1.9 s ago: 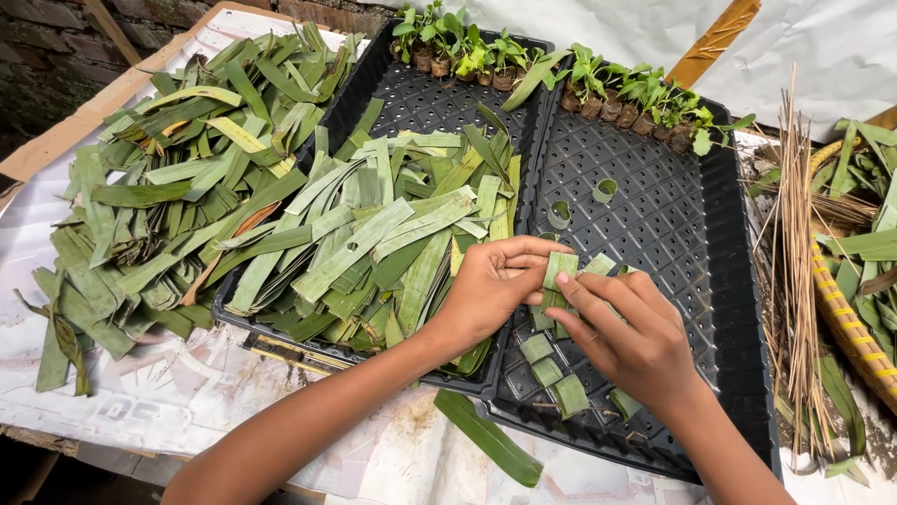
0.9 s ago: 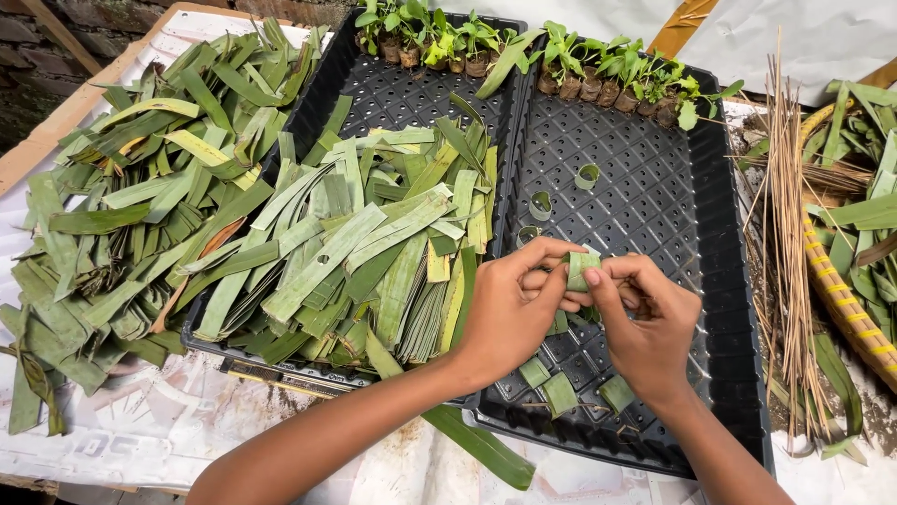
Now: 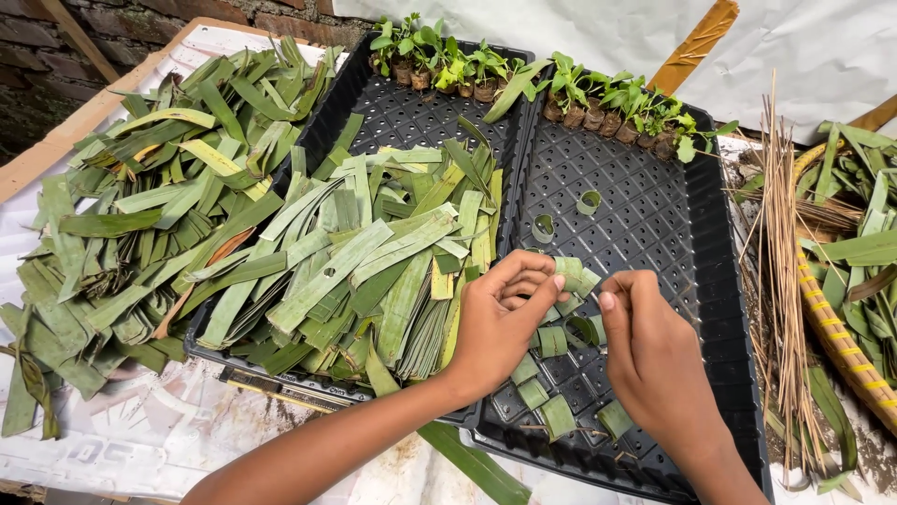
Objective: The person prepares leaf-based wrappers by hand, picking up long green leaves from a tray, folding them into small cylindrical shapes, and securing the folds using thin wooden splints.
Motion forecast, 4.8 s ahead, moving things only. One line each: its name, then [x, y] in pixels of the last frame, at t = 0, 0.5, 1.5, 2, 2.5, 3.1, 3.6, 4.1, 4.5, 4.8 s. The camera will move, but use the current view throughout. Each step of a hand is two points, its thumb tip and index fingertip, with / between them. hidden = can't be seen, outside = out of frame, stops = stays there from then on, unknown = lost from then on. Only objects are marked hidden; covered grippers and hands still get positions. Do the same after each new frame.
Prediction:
small rolled green leaf: [568, 272] [576, 286] [588, 286] [576, 295] [580, 303] [583, 308] [576, 288] stops
short wooden splint: [594, 293] [582, 305] [584, 300] [585, 297] [585, 305] [584, 312] [580, 294] stops
left hand: [562, 281]/[558, 281] [568, 296]/[566, 291] [570, 301]/[579, 292] [562, 288]/[573, 281] [566, 299]/[576, 289] [569, 307]/[578, 297] [562, 294]/[570, 280] [568, 307]/[568, 298] [568, 298]/[567, 295] [570, 298]/[572, 300]
right hand: [609, 298]/[607, 309] [594, 312]/[587, 330] [593, 314]/[587, 332] [588, 310]/[579, 331] [590, 319]/[586, 344] [585, 326]/[587, 342] [589, 314]/[579, 321] [585, 317]/[579, 337] [583, 307]/[584, 325] [591, 301]/[587, 322]

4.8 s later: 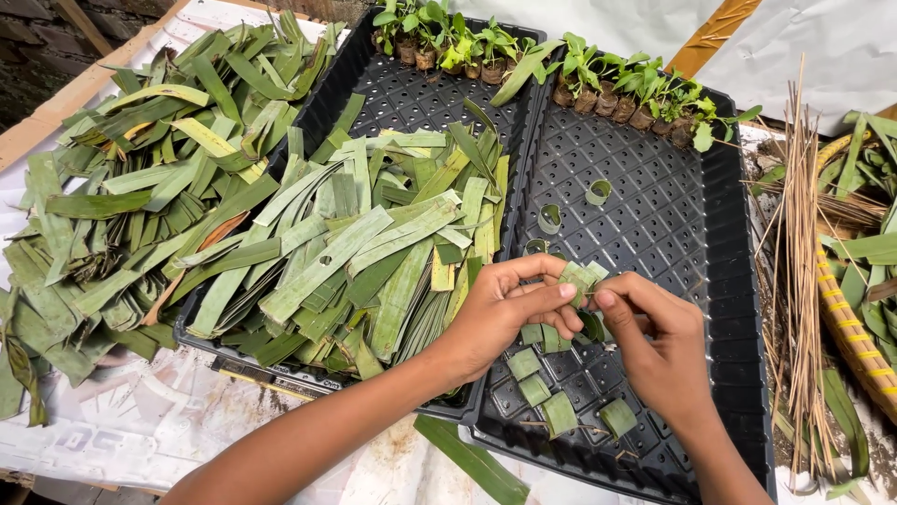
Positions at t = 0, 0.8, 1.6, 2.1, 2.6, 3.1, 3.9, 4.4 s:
small rolled green leaf: [576, 282] [563, 274] [447, 209] [572, 252] stops
short wooden splint: [589, 293] [570, 303] [508, 293] [469, 287] [483, 313] hidden hidden hidden
left hand: [577, 292]/[579, 295] [567, 286]/[560, 290] [433, 228]/[441, 204] [412, 280]/[432, 262] [502, 199]/[503, 197] [576, 235]/[576, 236] [769, 250]/[762, 246] [784, 233]/[755, 239]
right hand: [599, 296]/[594, 317] [576, 319]/[578, 339] [561, 327]/[578, 355] [483, 306]/[472, 313] [502, 333]/[494, 344] [501, 330]/[503, 314] [793, 298]/[823, 293] [778, 307]/[805, 307]

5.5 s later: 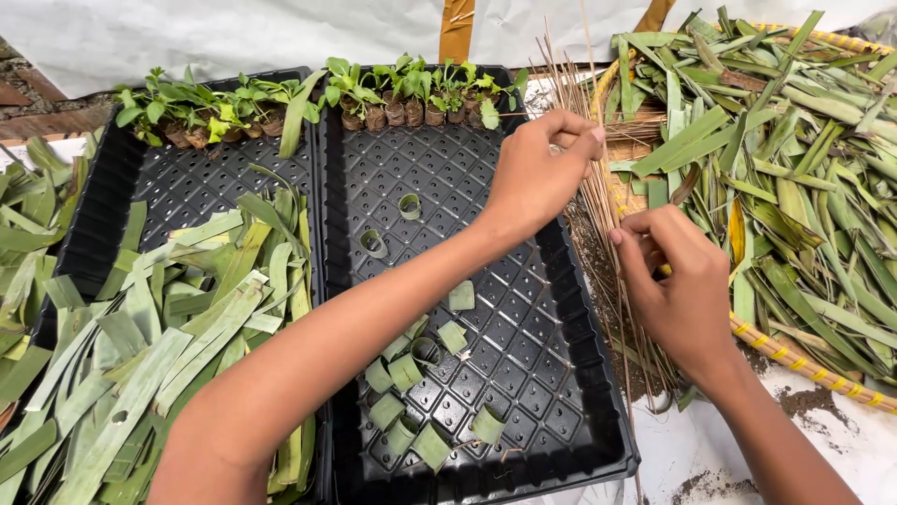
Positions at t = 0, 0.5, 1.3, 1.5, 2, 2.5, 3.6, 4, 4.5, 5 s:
dark green leaf strip: outside outside outside outside outside outside [95, 415] [108, 407] stops
long thin wooden splint: [611, 203] [530, 207] [516, 362] [507, 366] [476, 369] [502, 408] [495, 338] [475, 335] [479, 339] [485, 339]
left hand: [590, 136]/[600, 136] [405, 156]/[418, 153] [380, 364]/[384, 373] [326, 396]/[329, 383] outside outside [219, 472]/[195, 457] [230, 504]/[212, 469] [219, 477]/[227, 443] [142, 471]/[162, 457]
right hand: [618, 229]/[620, 242] [641, 254]/[636, 260] [397, 369]/[405, 371] [399, 351]/[396, 351] [382, 379]/[374, 379] [398, 420]/[392, 415] [410, 361]/[406, 344] [399, 365]/[392, 346] [400, 369]/[387, 352] [410, 375]/[401, 362]

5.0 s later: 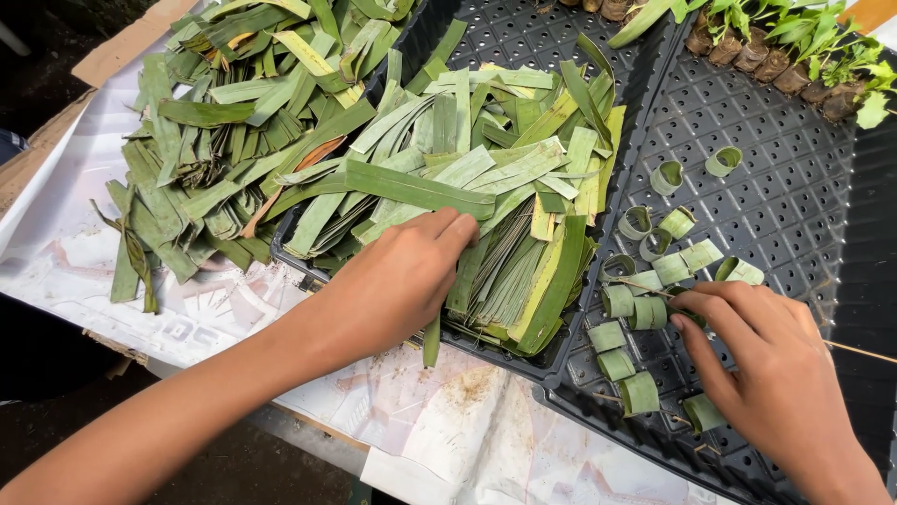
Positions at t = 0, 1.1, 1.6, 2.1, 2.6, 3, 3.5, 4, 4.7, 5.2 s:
green leaf strip: [469, 267] [471, 263] [473, 241] [681, 242] [881, 303] [870, 296] [824, 277] [803, 264] [816, 272] [826, 277]
long thin wooden splint: [831, 344] [789, 331] [781, 329] [886, 354] outside outside outside outside outside outside
left hand: [434, 258]/[454, 258] [457, 235]/[447, 233] [439, 223]/[443, 211] [609, 257]/[628, 236] [865, 349]/[870, 344] [889, 318]/[892, 315] [812, 275]/[829, 299] [797, 242]/[839, 237] [802, 270]/[850, 259] [804, 270]/[848, 250]
right hand: [684, 326]/[678, 308] [653, 344]/[648, 328] [649, 346]/[646, 331] [753, 293]/[725, 249] outside outside [891, 287]/[894, 244] [780, 332]/[832, 264] [826, 297]/[857, 299] [834, 283]/[828, 296]

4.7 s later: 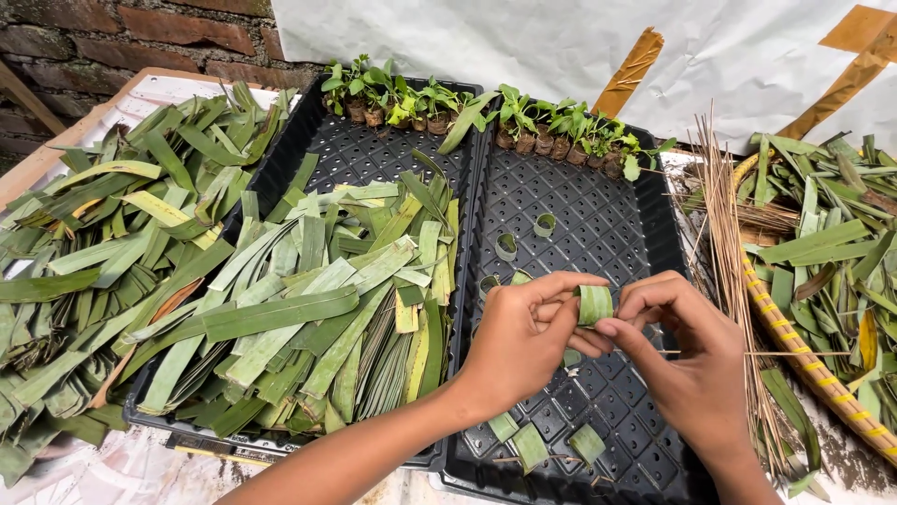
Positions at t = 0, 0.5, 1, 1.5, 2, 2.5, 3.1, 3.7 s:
green leaf strip: [594, 304] [603, 306] [599, 290] [567, 261] [556, 237] [588, 304] [582, 297] [580, 290]
long thin wooden splint: [750, 352] [739, 352] [723, 349] [744, 384] [670, 307] [733, 383] [730, 395] [748, 425]
left hand: [583, 305]/[610, 289] [580, 306]/[603, 284] [593, 298]/[593, 299] [562, 268]/[561, 268] [550, 249]/[551, 244] [585, 301]/[588, 302] [580, 295]/[581, 298] [586, 316]/[585, 306]
right hand: [601, 323]/[617, 319] [609, 309]/[609, 320] [637, 288]/[608, 318] [593, 350]/[606, 363] [698, 313]/[698, 331] [614, 334]/[622, 344] [612, 324]/[603, 318] [612, 326]/[602, 322]

